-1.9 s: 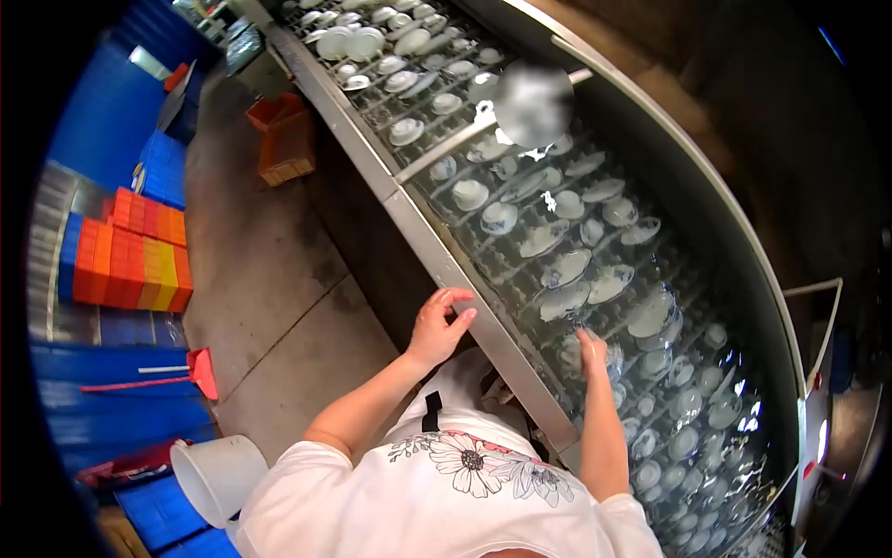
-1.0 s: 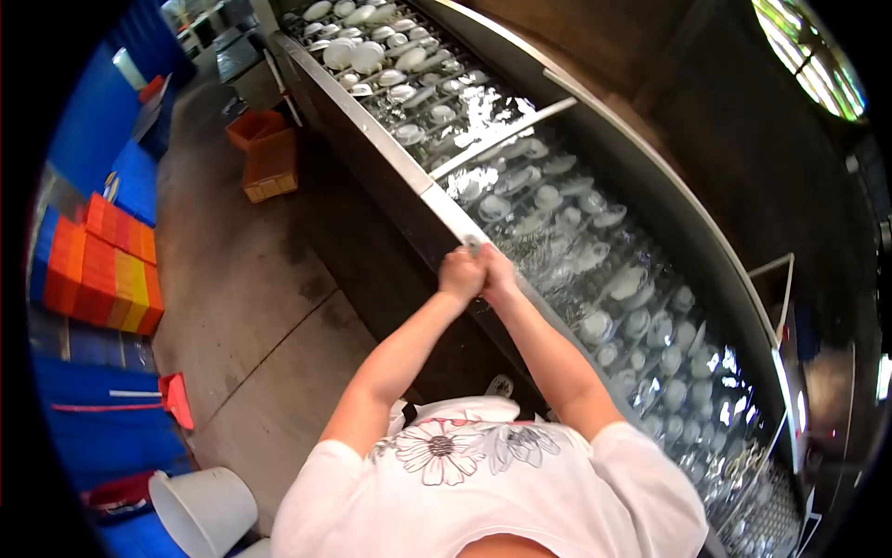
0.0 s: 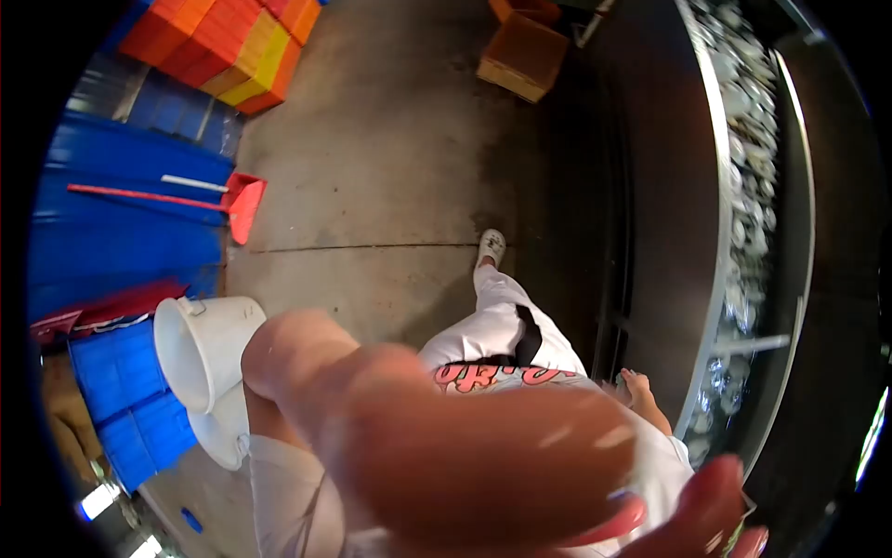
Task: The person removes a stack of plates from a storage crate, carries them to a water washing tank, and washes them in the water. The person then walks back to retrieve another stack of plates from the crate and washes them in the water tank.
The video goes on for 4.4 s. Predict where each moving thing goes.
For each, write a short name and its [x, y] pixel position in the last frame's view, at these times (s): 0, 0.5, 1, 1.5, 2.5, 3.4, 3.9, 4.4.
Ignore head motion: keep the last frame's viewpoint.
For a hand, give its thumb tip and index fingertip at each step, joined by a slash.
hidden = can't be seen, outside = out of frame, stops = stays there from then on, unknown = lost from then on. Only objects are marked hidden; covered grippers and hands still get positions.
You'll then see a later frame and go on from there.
pale green cleaning cloth: [620, 391] [530, 63] outside outside hidden hidden outside hidden
left hand: [641, 541]/[656, 524] [326, 55]/[306, 43] outside outside outside outside outside outside
right hand: [621, 369]/[630, 377] [519, 49]/[531, 53] [534, 79]/[542, 88] outside outside outside outside outside

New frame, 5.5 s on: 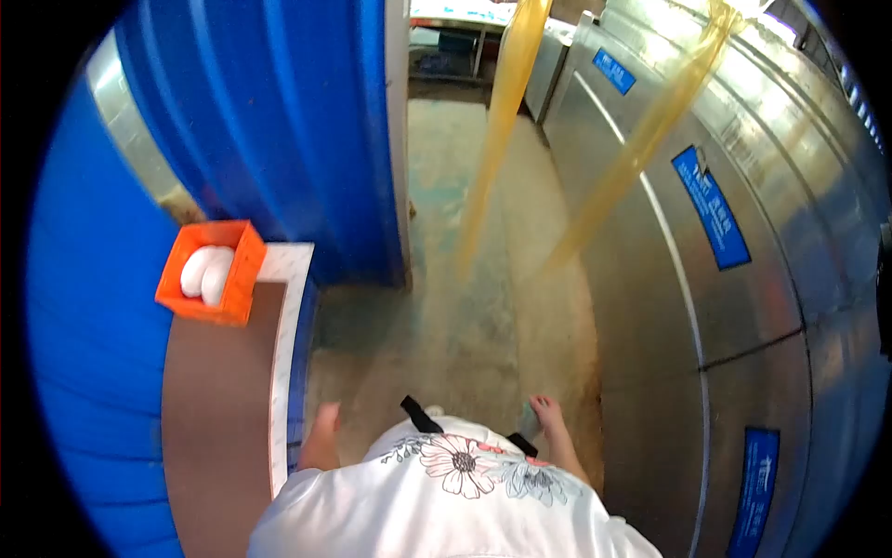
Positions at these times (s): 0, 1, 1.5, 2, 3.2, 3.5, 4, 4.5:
pale green cleaning cloth: [530, 421] [544, 188] hidden hidden [357, 72] [300, 73] [260, 90] [227, 107]
yellowish plastic curtain strip: [502, 126] [389, 60] [409, 57] hidden hidden hidden hidden hidden
left hand: [341, 402]/[341, 410] [443, 97]/[435, 93] [396, 35]/[381, 36] [408, 152]/[406, 159] [317, 104]/[317, 111] [307, 118]/[307, 124] [225, 125]/[222, 131] [217, 131]/[218, 136]
right hand: [530, 400]/[533, 400] [547, 181]/[549, 184] [550, 181]/[552, 185] [480, 88]/[482, 89] [347, 75]/[348, 76] [294, 74]/[295, 75] [297, 100]/[299, 101] [221, 111]/[222, 111]

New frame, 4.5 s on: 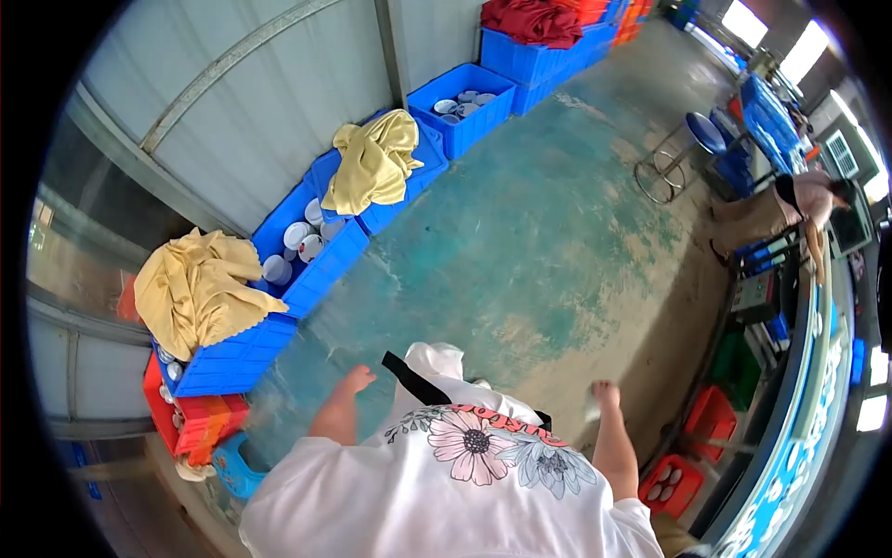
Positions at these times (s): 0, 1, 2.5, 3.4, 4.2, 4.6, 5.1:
stack of blue-and-white plates: [484, 99] [484, 99] [484, 99] [484, 114] [489, 101] [497, 79] [513, 43]
pale green cleaning cloth: [592, 407] hidden [513, 91] [506, 120] hidden hidden [537, 46]
left hand: [378, 378]/[369, 373] [479, 149]/[470, 149] [487, 100]/[479, 106] [469, 114]/[471, 119] [476, 107]/[478, 111] [480, 92]/[483, 99] [495, 50]/[502, 50]
right hand: [589, 388]/[595, 387] [616, 244]/[620, 247] [503, 86]/[505, 90] [496, 112]/[499, 120] [492, 96]/[490, 103] [496, 76]/[497, 83] [514, 46]/[517, 57]

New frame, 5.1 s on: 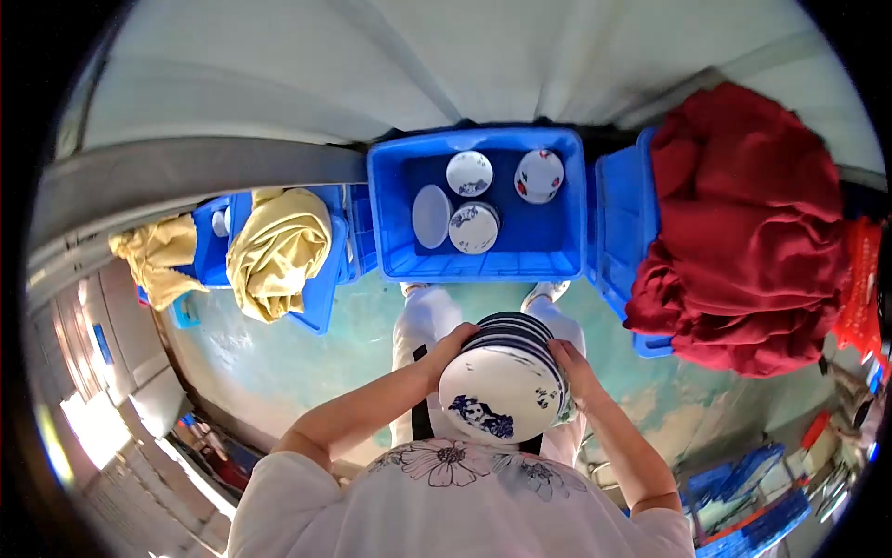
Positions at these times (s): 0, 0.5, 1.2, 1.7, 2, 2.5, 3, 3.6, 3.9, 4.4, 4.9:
stack of blue-and-white plates: [503, 382] [419, 540] [280, 547] [212, 498] [202, 488] [177, 460] [157, 434] [148, 419] [141, 405] [126, 380] [113, 343]
left hand: [476, 326]/[494, 340] [352, 476]/[399, 478] [270, 533]/[273, 524] [223, 498]/[220, 489] [215, 491]/[211, 481] [183, 462]/[185, 454] [164, 439]/[162, 433] [153, 420]/[153, 416] [144, 406]/[144, 402] [129, 381]/[128, 377] [113, 339]/[114, 338]
right hand: [555, 341]/[545, 344] [430, 478]/[432, 472] [252, 514]/[262, 513] [199, 468]/[207, 468] [194, 465]/[201, 464] [168, 444]/[174, 446] [152, 419]/[157, 421] [143, 407]/[147, 408] [138, 391]/[141, 391] [124, 368]/[128, 368] [112, 331]/[115, 331]

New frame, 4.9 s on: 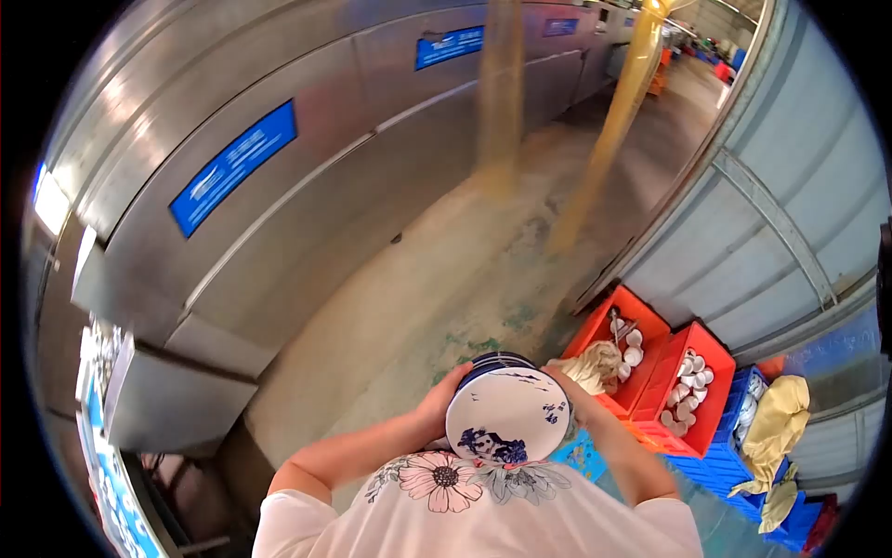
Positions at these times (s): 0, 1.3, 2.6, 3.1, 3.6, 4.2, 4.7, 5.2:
stack of blue-and-white plates: [507, 410] [587, 130] [651, 101] [669, 93] [680, 94] [691, 92] stops
yellowish plastic curtain strip: [613, 126] [676, 128] hidden hidden hidden hidden hidden hidden
left hand: [471, 368]/[495, 382] [577, 111]/[583, 120] [649, 93]/[651, 98] [663, 84]/[667, 90] [678, 89]/[680, 93] [686, 85]/[689, 88] stops
right hand: [547, 371]/[530, 379] [606, 133]/[598, 135] [664, 105]/[660, 107] [677, 95]/[674, 97] [690, 98]/[686, 100] [696, 94]/[693, 96] stops

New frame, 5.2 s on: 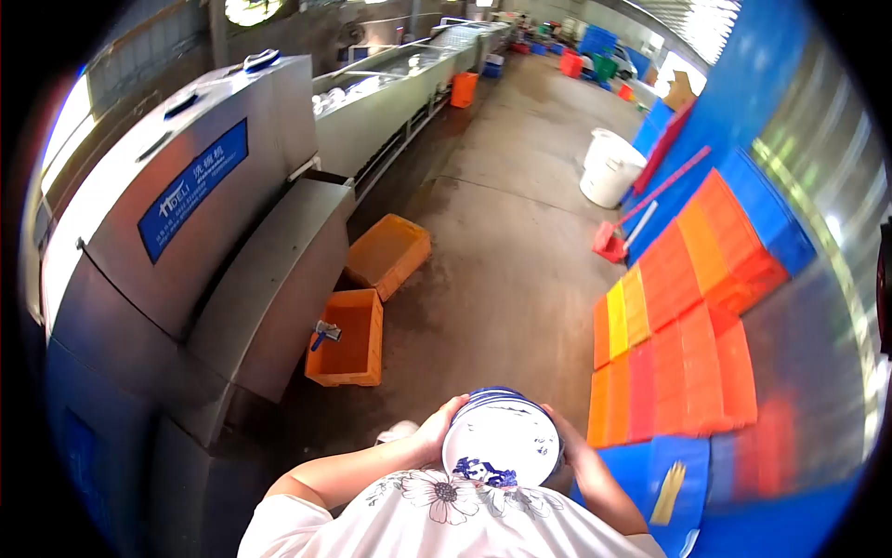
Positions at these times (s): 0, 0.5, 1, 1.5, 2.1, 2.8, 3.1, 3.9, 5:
stack of blue-and-white plates: [500, 439] [512, 249] [504, 158] [494, 115] [498, 89] [486, 73] [479, 67] [437, 59] [408, 84]
left hand: [469, 398]/[488, 408] [488, 216]/[501, 227] [485, 144]/[497, 152] [479, 104]/[489, 109] [488, 84]/[494, 89] [473, 71]/[478, 73] [468, 65]/[473, 67] [425, 58]/[429, 58] [413, 84]/[418, 81]
right hand: [542, 407]/[523, 413] [545, 242]/[533, 247] unknown

